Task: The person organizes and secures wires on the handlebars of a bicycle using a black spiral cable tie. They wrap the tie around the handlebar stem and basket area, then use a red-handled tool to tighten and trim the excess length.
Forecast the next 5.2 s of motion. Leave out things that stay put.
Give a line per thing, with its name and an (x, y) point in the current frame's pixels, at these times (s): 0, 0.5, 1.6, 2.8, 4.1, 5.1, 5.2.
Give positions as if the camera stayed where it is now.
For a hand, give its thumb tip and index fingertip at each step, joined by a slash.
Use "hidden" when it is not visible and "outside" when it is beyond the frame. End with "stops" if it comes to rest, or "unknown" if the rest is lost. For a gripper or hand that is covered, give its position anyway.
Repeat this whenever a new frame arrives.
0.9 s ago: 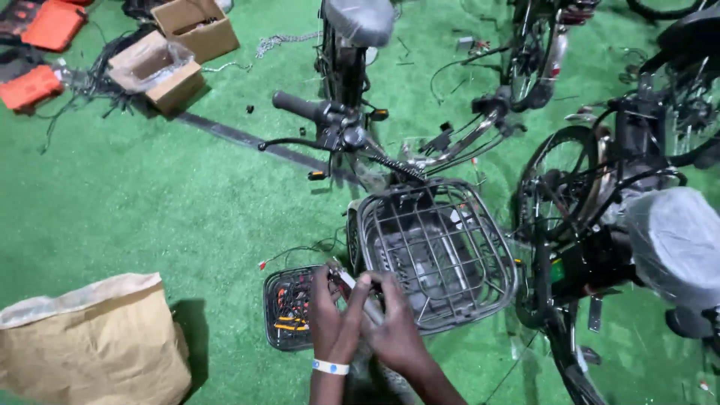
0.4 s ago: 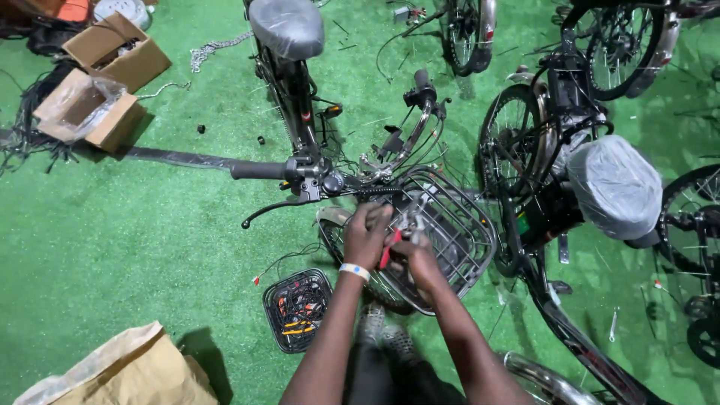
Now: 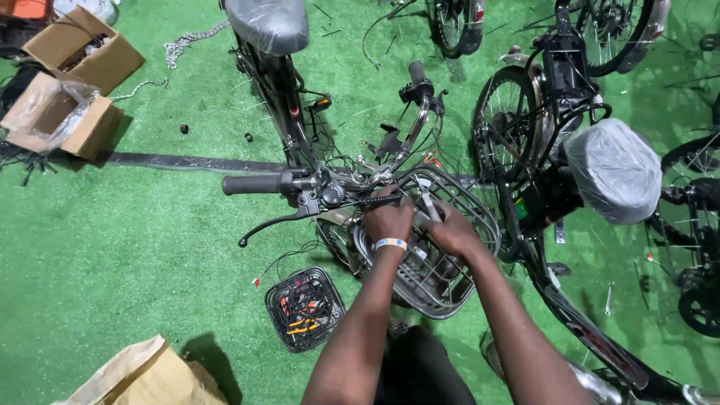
red-handled pliers and silver wrench: (431, 210) (428, 198) (423, 196) (449, 203) (423, 200) (441, 244) (441, 247)
bicycle handlebar with wire basket: (369, 187) (373, 177) (378, 176) stops
left hand: (407, 199)/(400, 192) (407, 186)/(396, 186) (403, 190)/(397, 190) (398, 193)/(398, 191) (396, 198)/(401, 194) (399, 221)/(391, 218) (393, 232)/(393, 219)
right hand: (422, 222)/(433, 205) (429, 204)/(429, 193) (421, 210)/(442, 209) (432, 208)/(447, 220) (420, 213)/(433, 217) (437, 233)/(438, 233) (437, 237)/(439, 237)

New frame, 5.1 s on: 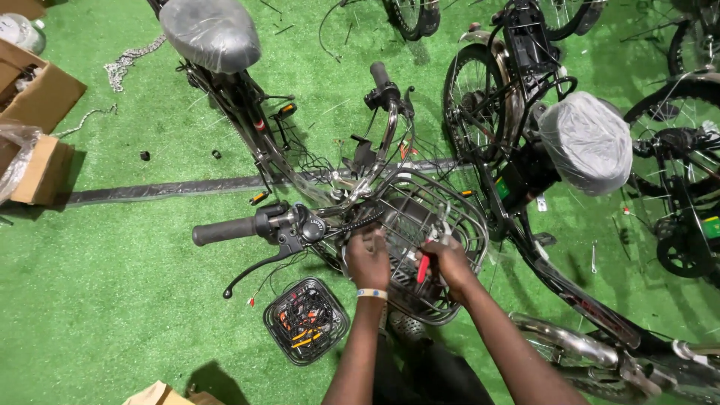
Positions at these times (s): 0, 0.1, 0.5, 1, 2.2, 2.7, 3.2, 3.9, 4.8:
red-handled pliers and silver wrench: (429, 255) (429, 259) (428, 263) (440, 279) (442, 295) (449, 290) (445, 293) (447, 293) (381, 309)
left hand: (383, 237)/(375, 234) (379, 251)/(377, 237) (403, 283)/(396, 268) (338, 227)/(339, 231) (302, 224)/(311, 212) (414, 175)/(410, 153) (386, 188)/(385, 179) (361, 229)/(356, 225) (353, 294)/(349, 283)
right hand: (423, 246)/(424, 243) (424, 250)/(426, 248) (424, 253)/(425, 251) (427, 284)/(430, 275) (437, 280)/(429, 286) (442, 277)/(441, 275) (441, 283)/(437, 284) (439, 279)/(441, 298) (378, 326)/(377, 305)

